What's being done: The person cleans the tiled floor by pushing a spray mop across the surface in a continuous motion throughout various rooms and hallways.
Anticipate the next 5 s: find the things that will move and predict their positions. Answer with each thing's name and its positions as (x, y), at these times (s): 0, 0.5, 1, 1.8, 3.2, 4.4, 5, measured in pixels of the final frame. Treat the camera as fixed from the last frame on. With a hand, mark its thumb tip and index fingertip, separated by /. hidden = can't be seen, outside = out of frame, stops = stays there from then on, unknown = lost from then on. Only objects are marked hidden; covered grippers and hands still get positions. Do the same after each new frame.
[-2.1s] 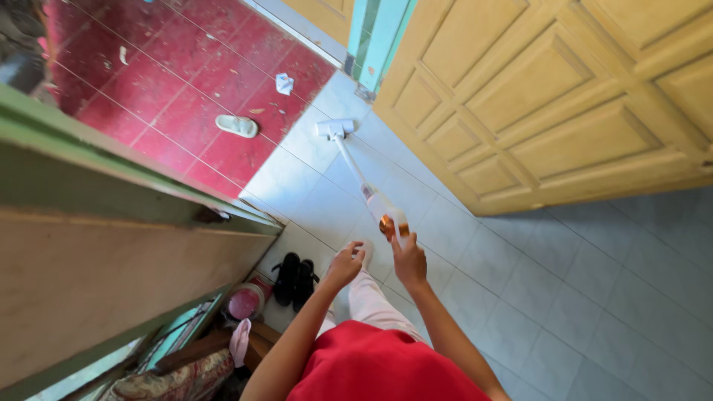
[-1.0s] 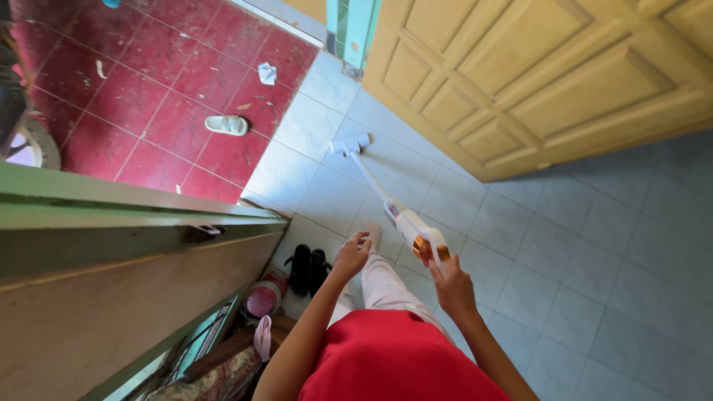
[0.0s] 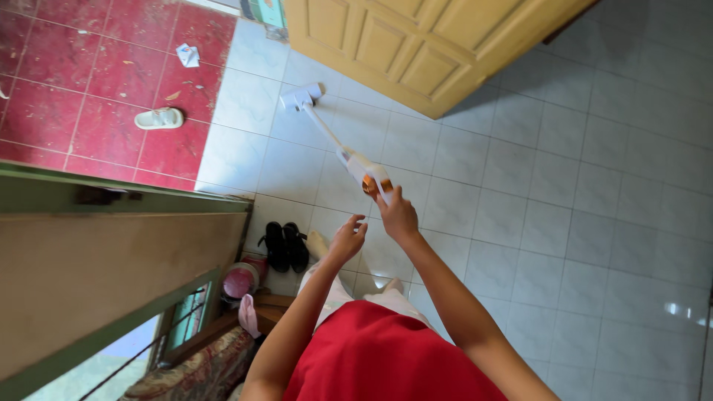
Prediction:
white and orange stick vacuum-style mop: (354, 163) (467, 283) (448, 245) (418, 177) (471, 254) outside (550, 336)
left hand: (365, 225)/(362, 216) (450, 284)/(446, 274) (449, 277)/(445, 261) (413, 241)/(411, 223) (458, 297)/(457, 282) outside (505, 365)/(501, 353)
right hand: (378, 196)/(393, 195) (503, 335)/(516, 333) (467, 292)/(478, 285) (429, 216)/(441, 220) (474, 299)/(477, 302) outside (542, 379)/(527, 389)

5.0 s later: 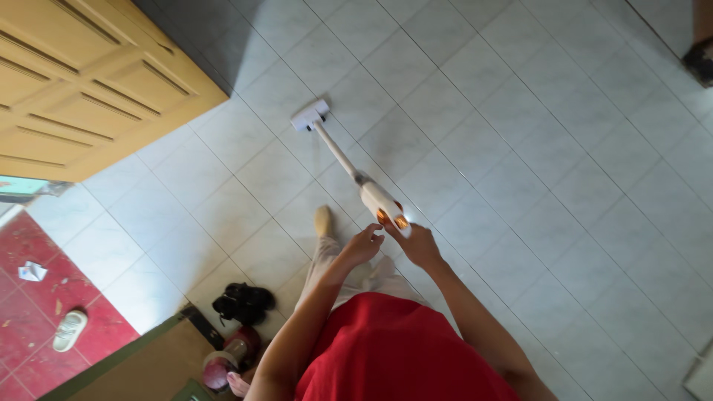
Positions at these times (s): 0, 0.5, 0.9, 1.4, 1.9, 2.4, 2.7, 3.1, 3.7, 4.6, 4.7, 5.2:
white and orange stick vacuum-style mop: (368, 187) (282, 92) (326, 143) (433, 255) (399, 185) (326, 70) (348, 115) (389, 192) (420, 97) (479, 133) (464, 110) (409, 70)
left hand: (381, 237)/(379, 227) (312, 181)/(311, 175) (339, 192)/(331, 178) (413, 255)/(408, 238) (391, 234)/(386, 221) (327, 184)/(324, 174) (336, 178)/(336, 170) (356, 184)/(357, 176) (376, 187)/(373, 178) (421, 185)/(419, 177) (408, 173)/(406, 166) (341, 116)/(351, 102)
right hand: (386, 227)/(400, 239) (291, 115)/(315, 138) (343, 171)/(368, 189) (454, 308)/(465, 335) (410, 229)/(424, 253) (335, 93)/(353, 122) (367, 152)/(372, 160) (397, 243)/(407, 264) (428, 127)/(435, 152) (466, 167)/(462, 182) (441, 135)/(438, 152) (371, 83)/(366, 104)

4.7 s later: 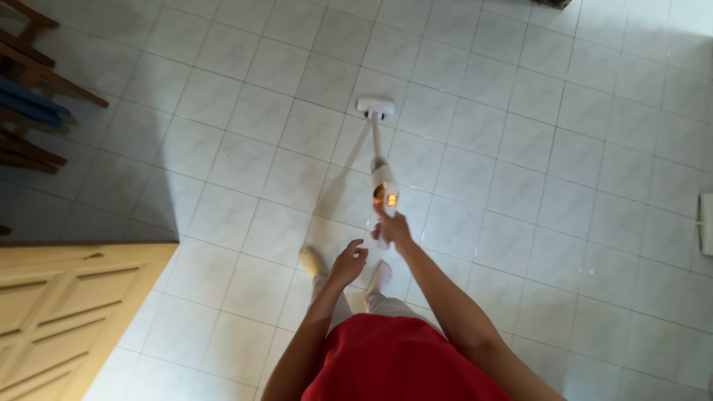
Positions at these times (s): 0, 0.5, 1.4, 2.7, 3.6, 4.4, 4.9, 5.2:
white and orange stick vacuum-style mop: (381, 174) (314, 178) (358, 160) (310, 161) (290, 130) outside (322, 38) (309, 18)
left hand: (366, 252)/(362, 243) (278, 251)/(281, 228) (316, 193)/(319, 192) (266, 174)/(271, 173) (260, 172)/(267, 172) (285, 103)/(291, 104) (276, 79)/(282, 81) (264, 56)/(272, 60)
right hand: (374, 206)/(380, 218) (287, 208)/(294, 225) (391, 211)/(395, 208) (350, 200)/(362, 196) (289, 170)/(298, 178) (332, 19)/(341, 31) (315, 73)/(309, 76) (292, 50)/(299, 60)

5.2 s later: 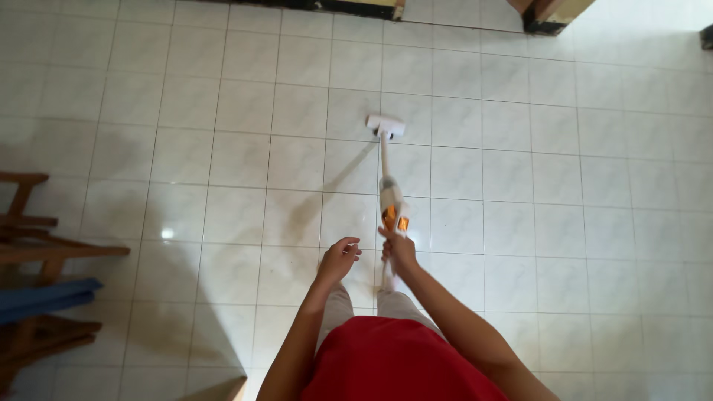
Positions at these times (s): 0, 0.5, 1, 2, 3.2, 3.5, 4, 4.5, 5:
white and orange stick vacuum-style mop: (389, 192) (378, 193) (399, 153) (424, 29) (323, 115) (328, 42) (316, 5) (275, 121) (228, 186)
left hand: (355, 246)/(358, 241) (336, 243)/(341, 239) (355, 212)/(358, 209) (380, 133)/(381, 134) (319, 189)/(322, 186) (318, 148)/(320, 148) (315, 129)/(318, 128) (276, 179)/(283, 177) (251, 240)/(259, 235)
right hand: (380, 230)/(390, 239) (373, 227)/(391, 230) (406, 186)/(428, 181) (430, 43)/(440, 60) (326, 141)/(333, 154) (336, 53)/(345, 73) (321, 17)/(331, 38) (275, 139)/(285, 152) (217, 218)/(231, 226)

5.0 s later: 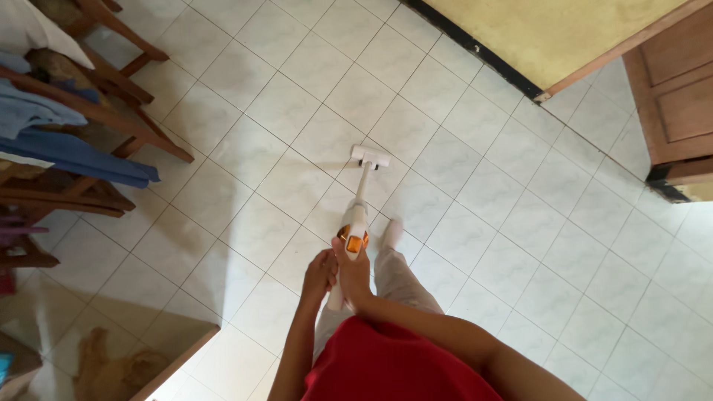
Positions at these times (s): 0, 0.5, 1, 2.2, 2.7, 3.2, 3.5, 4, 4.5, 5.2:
white and orange stick vacuum-style mop: (358, 214) (383, 169) (428, 82) (316, 214) (253, 239) (357, 215) (346, 208) (205, 271) (121, 271) (303, 237)
left hand: (331, 255)/(338, 252) (372, 203)/(373, 198) (412, 128)/(413, 123) (324, 231)/(326, 226) (305, 265)/(306, 259) (334, 232)/(332, 227) (334, 231)/(332, 228) (275, 259)/(274, 255) (232, 277)/(233, 271) (304, 237)/(304, 230)
right hand: (334, 238)/(338, 248) (377, 186)/(377, 199) (427, 95)/(424, 105) (347, 241)/(357, 241) (282, 245)/(295, 247) (407, 202)/(403, 186) (392, 188)/(389, 171) (237, 259)/(246, 240) (144, 264)/(156, 241) (352, 242)/(352, 238)

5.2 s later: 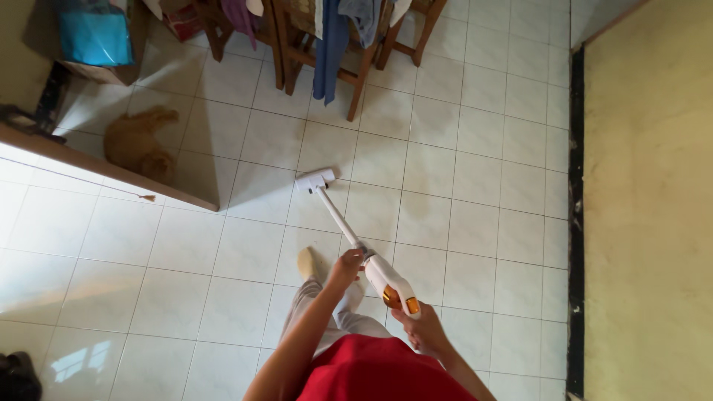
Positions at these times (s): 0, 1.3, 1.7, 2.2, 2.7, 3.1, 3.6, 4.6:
white and orange stick vacuum-style mop: (373, 264) (220, 299) (284, 233) (345, 164) (339, 169) (370, 161) (356, 140) (449, 116)
left hand: (359, 258)/(362, 253) (175, 384)/(177, 351) (255, 293)/(255, 275) (325, 214)/(320, 195) (278, 220)/(293, 196) (313, 175)/(322, 166) (299, 149)/(292, 147) (402, 131)/(400, 129)
right hand: (395, 313)/(395, 309) (166, 360)/(177, 355) (247, 273)/(255, 268) (341, 205)/(359, 180) (305, 183)/(319, 180) (343, 154)/(358, 158) (329, 138)/(335, 138) (435, 115)/(436, 120)

